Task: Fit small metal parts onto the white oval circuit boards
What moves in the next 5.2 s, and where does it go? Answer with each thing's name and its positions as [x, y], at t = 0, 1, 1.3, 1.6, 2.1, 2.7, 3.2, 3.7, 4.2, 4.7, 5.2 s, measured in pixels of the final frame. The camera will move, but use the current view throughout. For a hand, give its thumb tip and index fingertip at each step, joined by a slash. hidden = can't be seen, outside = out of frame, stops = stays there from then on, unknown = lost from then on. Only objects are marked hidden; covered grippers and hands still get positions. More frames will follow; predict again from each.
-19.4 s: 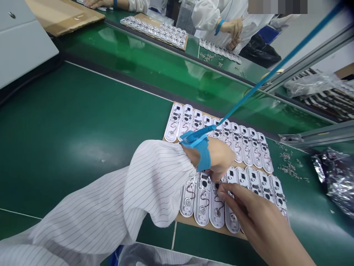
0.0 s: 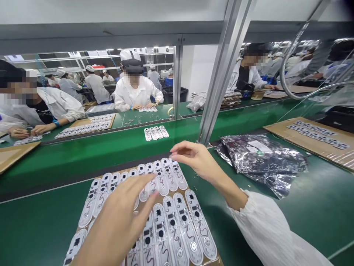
small metal part: hidden [172, 174] [173, 173] [174, 172] [180, 171] stops
left hand: [154, 196]/[154, 177] [173, 175]/[174, 184] [173, 176]/[175, 186] [173, 175]/[176, 174] [191, 213]/[187, 188] [190, 213]/[187, 189] [187, 211]/[186, 189] [187, 213]/[186, 190] [186, 211]/[186, 190] [186, 213]/[186, 191] [184, 215]/[185, 190]
right hand: [173, 157]/[173, 154] [173, 174]/[169, 172] [176, 174]/[169, 171] [177, 173]/[175, 173] [181, 171]/[181, 173] [180, 170]/[180, 175] [180, 169]/[181, 174] [180, 170]/[181, 175] stops

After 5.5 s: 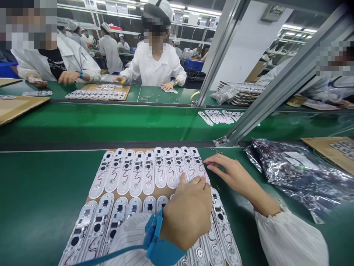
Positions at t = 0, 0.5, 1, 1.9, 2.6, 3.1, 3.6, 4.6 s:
left hand: [209, 211]/[210, 186] [208, 205]/[209, 185] [207, 202]/[209, 186] [209, 209]/[209, 187] [207, 207]/[209, 185] [202, 207]/[209, 183] stops
right hand: [209, 165]/[204, 164] [206, 167]/[202, 165] [204, 165]/[203, 167] [202, 165]/[201, 167] [250, 165]/[248, 164] [262, 185]/[259, 185] [243, 177]/[242, 179] [220, 166]/[219, 169]

